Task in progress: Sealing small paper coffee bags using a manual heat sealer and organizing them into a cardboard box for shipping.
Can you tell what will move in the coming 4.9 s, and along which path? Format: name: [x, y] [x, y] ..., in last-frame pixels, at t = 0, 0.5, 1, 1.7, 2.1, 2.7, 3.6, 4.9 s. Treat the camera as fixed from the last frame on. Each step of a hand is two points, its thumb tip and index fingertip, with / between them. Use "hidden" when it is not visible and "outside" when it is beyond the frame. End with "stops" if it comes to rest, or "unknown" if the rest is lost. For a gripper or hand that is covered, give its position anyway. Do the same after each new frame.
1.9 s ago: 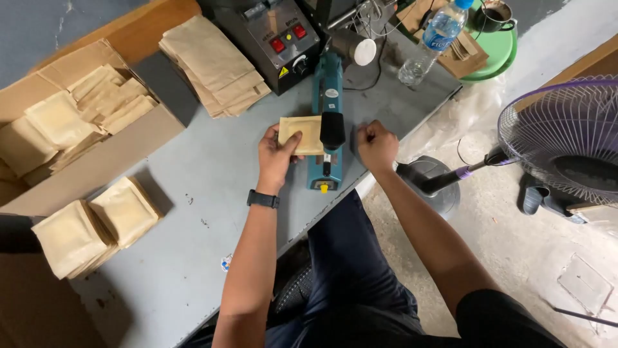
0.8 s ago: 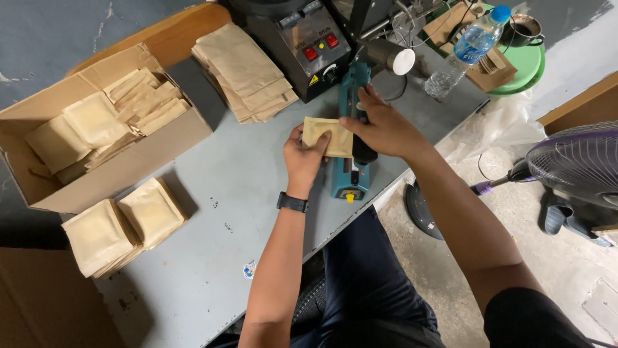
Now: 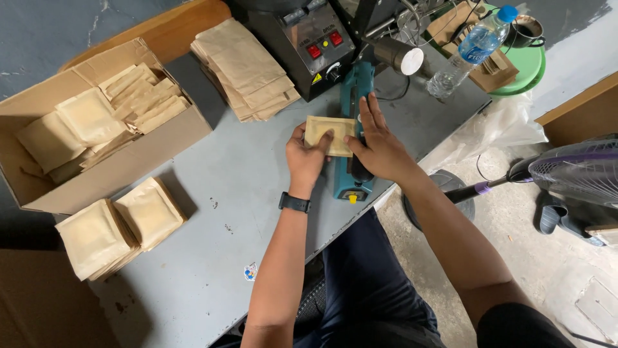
small kraft paper coffee bag: [330, 136] [332, 138] [332, 138] [332, 138] [332, 138] [330, 139] [320, 164] [332, 138]
teal heat sealer lever with black handle: [363, 126] [363, 125] [363, 125] [362, 125] [362, 124] [367, 121] [370, 113] [370, 113]
left hand: [330, 131]/[317, 123] [327, 131]/[318, 126] [323, 132]/[317, 128] [325, 131]/[317, 128] [326, 133]/[317, 128] [325, 135]/[314, 127] [315, 163]/[310, 149] [313, 151]/[318, 129]
right hand: [347, 137]/[362, 99] [347, 138]/[362, 98] [346, 138]/[362, 100] [345, 138]/[361, 100] [345, 136]/[361, 98] [363, 115]/[367, 93] [344, 177]/[347, 178] [405, 139]/[407, 130]

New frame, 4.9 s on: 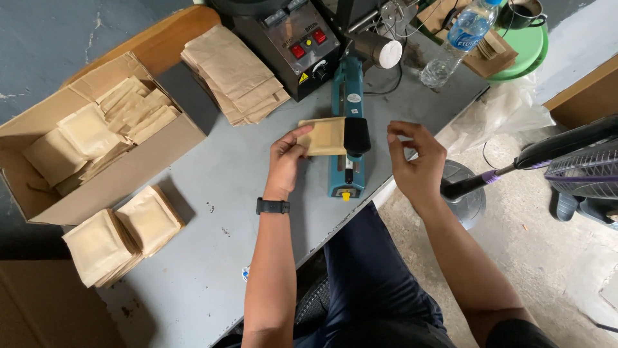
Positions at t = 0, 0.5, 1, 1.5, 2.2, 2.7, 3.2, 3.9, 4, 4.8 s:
teal heat sealer lever with black handle: [354, 109] [356, 108] [352, 119] stops
left hand: [304, 151]/[307, 128] [313, 143]/[312, 125] stops
right hand: [390, 133]/[391, 124] [333, 104]/[353, 77] [331, 138]/[343, 103] stops

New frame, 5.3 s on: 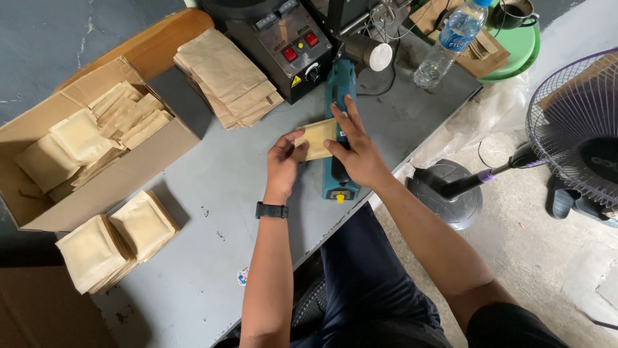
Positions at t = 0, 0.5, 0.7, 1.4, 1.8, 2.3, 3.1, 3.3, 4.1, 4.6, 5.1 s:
small kraft paper coffee bag: [317, 139] [307, 138] [289, 147] [264, 173] [217, 202] [170, 199] [122, 226] [121, 228] [132, 226] [137, 225] [137, 225]
teal heat sealer lever with black handle: [343, 124] [347, 112] [351, 107] stops
left hand: [305, 143]/[302, 132] [290, 140]/[278, 125] [274, 136]/[273, 127] [255, 172]/[251, 167] [231, 218]/[225, 211] [259, 254]/[256, 249] [229, 282]/[237, 276] [229, 282]/[237, 275] [237, 272]/[246, 261] [97, 175]/[90, 174] [94, 157]/[101, 158]
right hand: [327, 140]/[332, 106] [342, 112]/[336, 94] [310, 160]/[313, 135] [293, 160]/[291, 168] [253, 178]/[255, 175] [188, 180]/[188, 179] [142, 213]/[155, 208] [143, 215]/[155, 210] [154, 208]/[164, 207] [157, 197]/[163, 202] [158, 201]/[164, 206]

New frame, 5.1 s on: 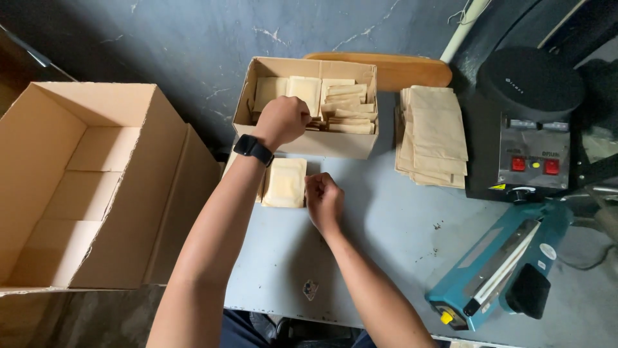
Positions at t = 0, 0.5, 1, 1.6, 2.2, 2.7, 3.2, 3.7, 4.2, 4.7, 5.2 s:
small kraft paper coffee bag: hidden [310, 123] [310, 102] [324, 176] [329, 180] [368, 256] [359, 266] [454, 238] [479, 250] stops
teal heat sealer lever with black handle: [543, 258] [543, 258] [543, 258] [543, 258] [543, 258] [543, 258] [543, 258] [543, 258] [543, 258] [531, 266] [520, 267]
left hand: [302, 118]/[304, 121] [304, 124]/[303, 129] [303, 95]/[294, 92] [296, 160]/[298, 159] [327, 174]/[322, 181] [369, 250]/[363, 246] [366, 260]/[365, 254] [456, 234]/[450, 218] [478, 246]/[473, 230] [475, 247]/[474, 231] [475, 250]/[474, 236]
right hand: [309, 179]/[308, 186] [309, 180]/[308, 185] [309, 179]/[309, 184] [356, 167]/[342, 181] [362, 156]/[353, 176] [394, 154]/[386, 171] [396, 260]/[394, 281] outside [604, 317]/[565, 322] [528, 241]/[553, 240] [503, 256]/[545, 244]

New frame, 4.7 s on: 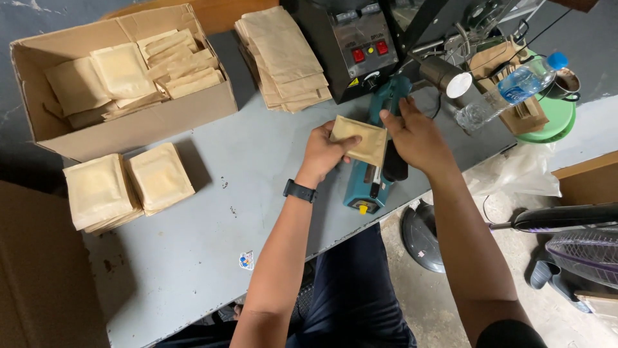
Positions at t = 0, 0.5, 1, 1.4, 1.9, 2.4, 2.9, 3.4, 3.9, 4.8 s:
left hand: [355, 139]/[350, 126] [356, 141]/[351, 130] [354, 138]/[346, 132] [352, 138]/[347, 132] [351, 139]/[348, 133] [351, 139]/[347, 133] [339, 138]/[337, 127] [341, 145]/[346, 136] [355, 148]/[355, 132] [352, 143]/[351, 124]
right hand: [384, 109]/[401, 102] [375, 134]/[398, 109] [378, 135]/[400, 106] [380, 137]/[398, 107] [382, 133]/[399, 101] [383, 131]/[399, 100] [392, 106]/[404, 93] [386, 107]/[398, 93] [384, 112]/[398, 93] [379, 133]/[403, 99]

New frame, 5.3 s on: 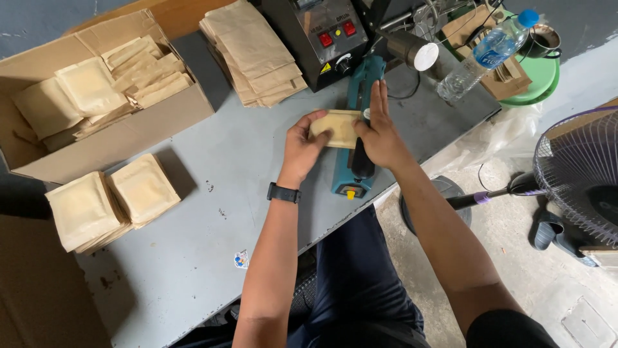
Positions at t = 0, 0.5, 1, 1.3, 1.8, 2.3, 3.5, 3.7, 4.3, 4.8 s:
small kraft paper coffee bag: [336, 129] [339, 131] [339, 131] [339, 130] [339, 131] [339, 131] [296, 121] [263, 139] [196, 174] [204, 171]
teal heat sealer lever with black handle: [369, 119] [368, 120] [367, 120] [368, 120] [368, 120] [367, 121] [376, 108] stops
left hand: [328, 131]/[324, 110] [327, 129]/[322, 118] [325, 127]/[320, 119] [325, 127]/[320, 120] [325, 127]/[321, 120] [325, 127]/[321, 120] [292, 135]/[284, 116] [262, 159]/[255, 140] [188, 149]/[182, 156] [175, 147]/[191, 161]
right hand: [357, 121]/[377, 82] [355, 121]/[377, 83] [353, 121]/[377, 83] [352, 120]/[376, 82] [353, 120]/[377, 81] [352, 120]/[376, 82] [378, 104]/[376, 75] [307, 149]/[316, 104] [194, 139]/[198, 153] [214, 137]/[219, 155]

